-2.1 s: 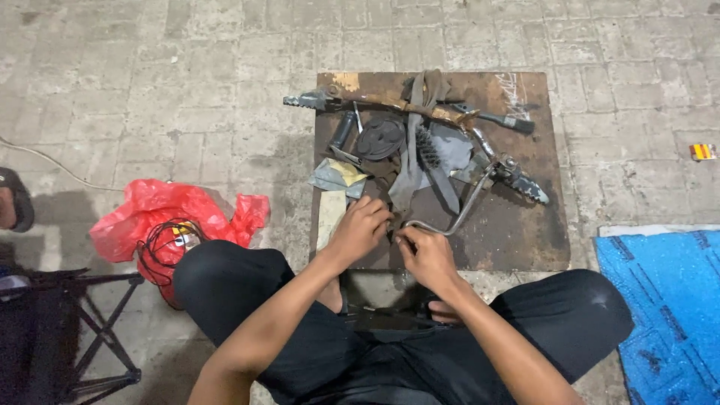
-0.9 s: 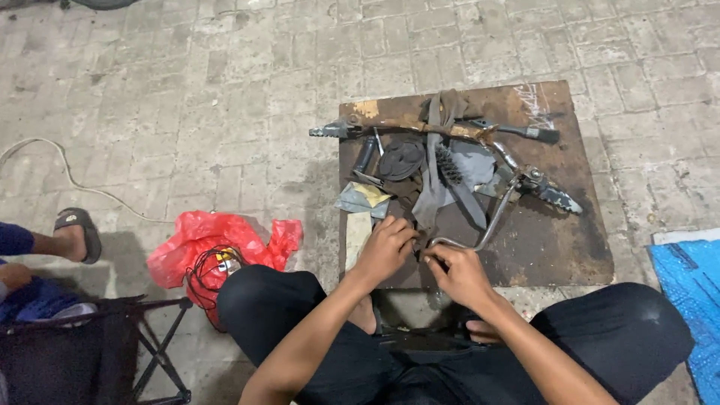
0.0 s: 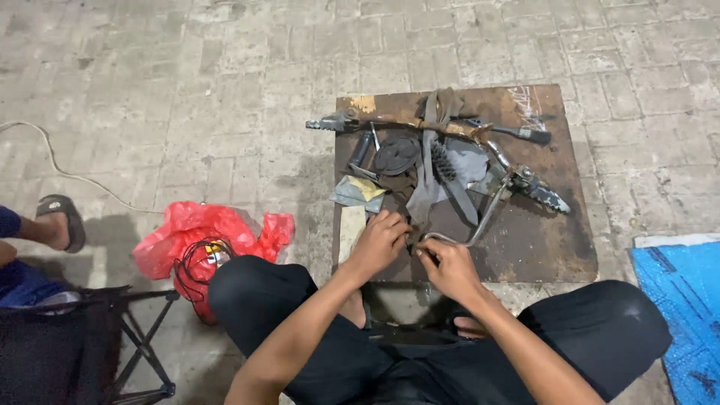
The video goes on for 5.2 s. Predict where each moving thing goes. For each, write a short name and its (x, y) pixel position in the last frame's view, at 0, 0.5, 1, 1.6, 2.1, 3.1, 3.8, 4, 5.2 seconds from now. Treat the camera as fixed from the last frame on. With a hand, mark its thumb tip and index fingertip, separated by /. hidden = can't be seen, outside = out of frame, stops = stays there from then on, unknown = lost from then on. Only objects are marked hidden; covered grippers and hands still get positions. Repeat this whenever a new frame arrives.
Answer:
left hand: (405, 234)/(408, 233) (401, 234)/(406, 232) (400, 234)/(404, 233) (401, 234)/(404, 233) (401, 236)/(405, 235) (400, 237)/(402, 237) (396, 237)/(401, 238) (395, 238)/(400, 239) (409, 258)/(406, 238)
right hand: (424, 256)/(416, 249) (419, 255)/(413, 251) (419, 251)/(413, 247) (417, 252)/(411, 247) (418, 252)/(412, 248) (416, 253)/(410, 248) (421, 250)/(417, 246) (424, 246)/(419, 242) (435, 243)/(434, 241)

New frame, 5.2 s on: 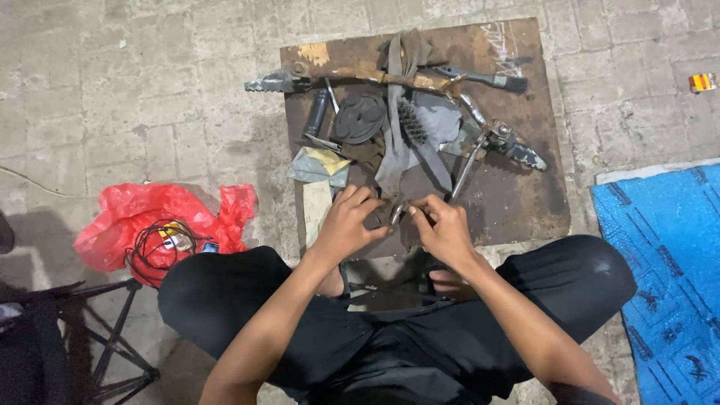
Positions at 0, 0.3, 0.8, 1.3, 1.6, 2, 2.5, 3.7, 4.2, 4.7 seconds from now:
right hand: (415, 211)/(413, 208) (405, 218)/(403, 216) (398, 226)/(399, 226) (400, 226)/(402, 221) (400, 223)/(402, 220) (400, 223)/(400, 219) (400, 223)/(402, 220) (402, 215)/(406, 212) (397, 224)/(397, 219) (393, 230)/(394, 225)

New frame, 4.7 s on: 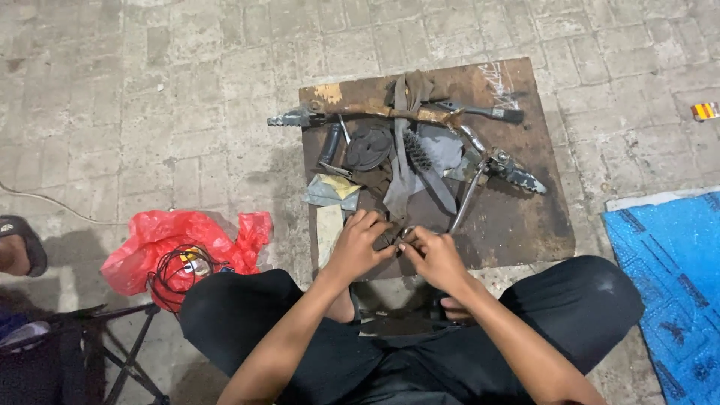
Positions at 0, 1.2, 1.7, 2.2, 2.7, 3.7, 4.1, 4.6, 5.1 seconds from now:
left hand: (396, 248)/(392, 229) (395, 247)/(390, 229) (394, 247)/(389, 230) (397, 238)/(396, 225) (388, 220)/(391, 219) (377, 196)/(378, 190) (368, 193)/(360, 188) (397, 217)/(388, 188) (420, 235)/(391, 187)
right hand: (404, 249)/(405, 245) (416, 237)/(418, 234) (435, 222)/(439, 220) (432, 225)/(433, 226) (425, 223)/(428, 229) (430, 223)/(433, 224) (424, 214)/(428, 217) (400, 204)/(399, 203) (404, 204)/(405, 204)

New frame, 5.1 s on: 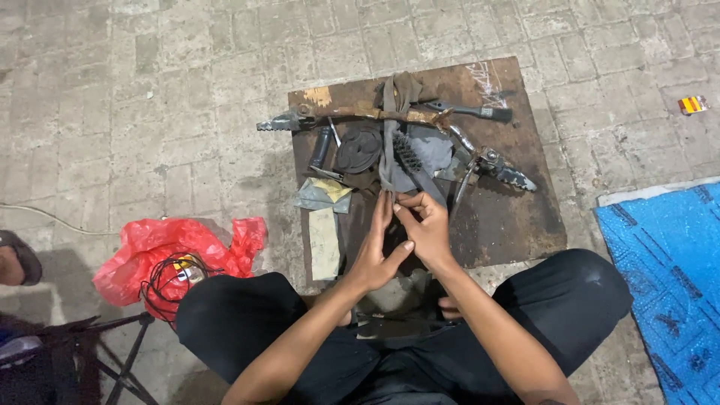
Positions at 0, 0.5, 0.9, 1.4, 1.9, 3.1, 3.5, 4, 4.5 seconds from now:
left hand: (413, 238)/(383, 190) (406, 236)/(382, 190) (408, 238)/(381, 189) (380, 227)/(375, 185) (322, 208)/(356, 181) (381, 227)/(373, 198) (392, 234)/(385, 216) (390, 235)/(391, 226) (397, 246)/(394, 252)
right hand: (397, 207)/(398, 207) (395, 214)/(398, 211) (395, 217)/(397, 216) (389, 223)/(391, 223) (409, 207)/(410, 206) (411, 215)/(412, 213) (402, 222)/(403, 220) (388, 242)/(395, 228) (402, 250)/(395, 245)

